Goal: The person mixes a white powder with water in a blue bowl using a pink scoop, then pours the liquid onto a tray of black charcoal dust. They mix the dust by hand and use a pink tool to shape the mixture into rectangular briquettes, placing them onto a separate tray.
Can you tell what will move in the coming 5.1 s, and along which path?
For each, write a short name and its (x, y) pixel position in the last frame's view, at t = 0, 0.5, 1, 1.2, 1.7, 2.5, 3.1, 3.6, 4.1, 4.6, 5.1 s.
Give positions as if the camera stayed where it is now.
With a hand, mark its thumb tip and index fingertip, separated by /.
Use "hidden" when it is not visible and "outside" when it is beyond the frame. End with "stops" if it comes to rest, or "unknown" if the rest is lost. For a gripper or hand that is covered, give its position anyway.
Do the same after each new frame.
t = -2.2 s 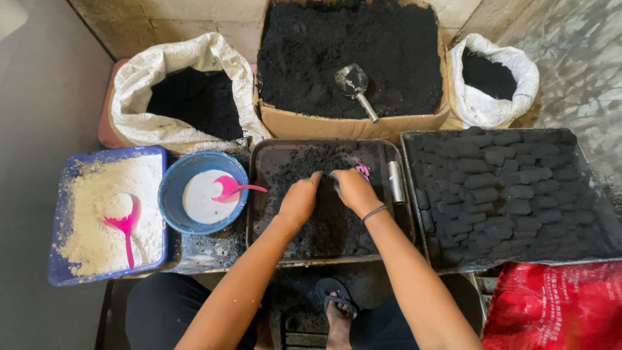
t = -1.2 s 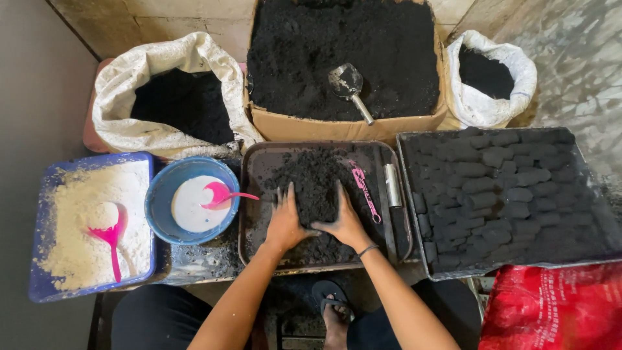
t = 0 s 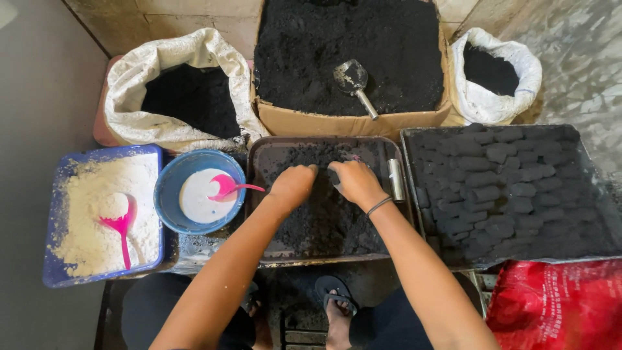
left hand: (305, 180)/(310, 171) (301, 185)/(305, 177) (316, 207)/(315, 175) (291, 241)/(289, 198) (305, 226)/(294, 188) (302, 205)/(299, 198) (305, 193)/(306, 187) (307, 191)/(309, 189) (327, 208)/(297, 156) (320, 204)/(309, 168) (302, 198)/(301, 185)
right hand: (343, 181)/(331, 168) (343, 184)/(333, 170) (333, 203)/(328, 169) (342, 239)/(350, 194) (337, 229)/(342, 188) (345, 201)/(336, 191) (334, 190)/(329, 181) (338, 186)/(333, 183) (323, 197)/(335, 147) (318, 197)/(316, 167) (340, 188)/(329, 175)

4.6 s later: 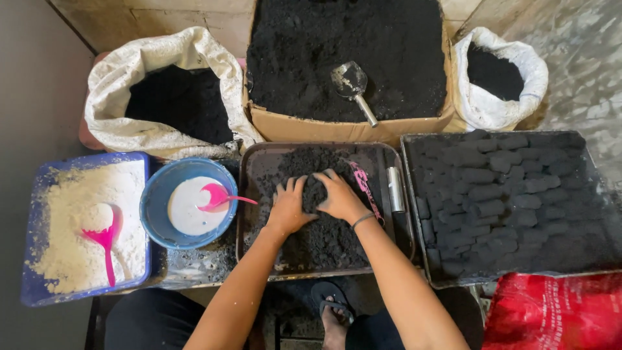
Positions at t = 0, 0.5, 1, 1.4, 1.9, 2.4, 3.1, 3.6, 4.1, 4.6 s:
left hand: (317, 217)/(305, 178) (297, 210)/(296, 196) (294, 206)/(294, 187) (299, 212)/(292, 189) (303, 200)/(304, 198) (304, 195)/(305, 193) (302, 245)/(283, 203) (300, 232)/(295, 203) (291, 215)/(290, 209) (297, 209)/(299, 194)
right hand: (314, 209)/(313, 177) (338, 200)/(326, 186) (333, 201)/(330, 189) (339, 218)/(329, 196) (329, 200)/(326, 195) (334, 201)/(328, 181) (323, 256)/(336, 202) (323, 233)/(323, 195) (331, 218)/(324, 198) (333, 214)/(328, 190)

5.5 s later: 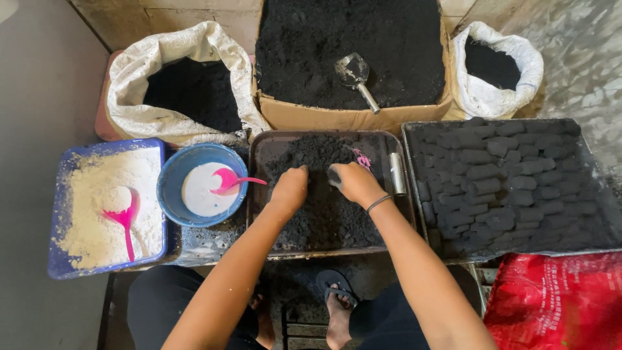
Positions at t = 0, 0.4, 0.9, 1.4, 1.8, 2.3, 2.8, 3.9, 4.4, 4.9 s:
left hand: (301, 184)/(302, 174) (318, 189)/(313, 171) (322, 200)/(319, 178) (323, 206)/(313, 178) (312, 236)/(298, 183) (308, 213)/(304, 170) (306, 213)/(303, 181) (302, 193)/(301, 183) (305, 198)/(305, 174) (313, 188)/(310, 165)
right hand: (338, 182)/(333, 169) (336, 183)/(333, 173) (333, 183)/(324, 164) (342, 203)/(337, 171) (337, 241)/(342, 183) (326, 217)/(330, 172) (325, 210)/(325, 186) (343, 194)/(339, 187) (345, 193)/(340, 183) (342, 188)/(337, 177)

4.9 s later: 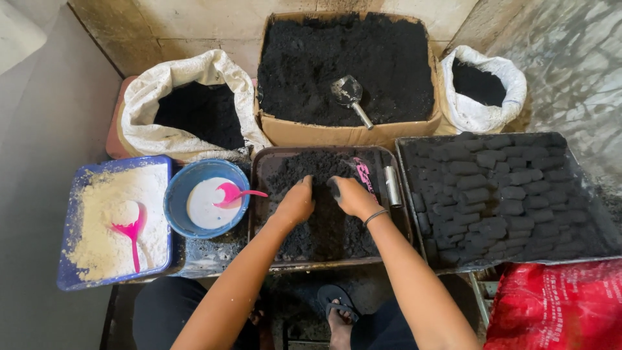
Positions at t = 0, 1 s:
left hand: (311, 200)/(308, 178) (292, 255)/(282, 201)
right hand: (338, 199)/(333, 189) (342, 249)/(353, 202)

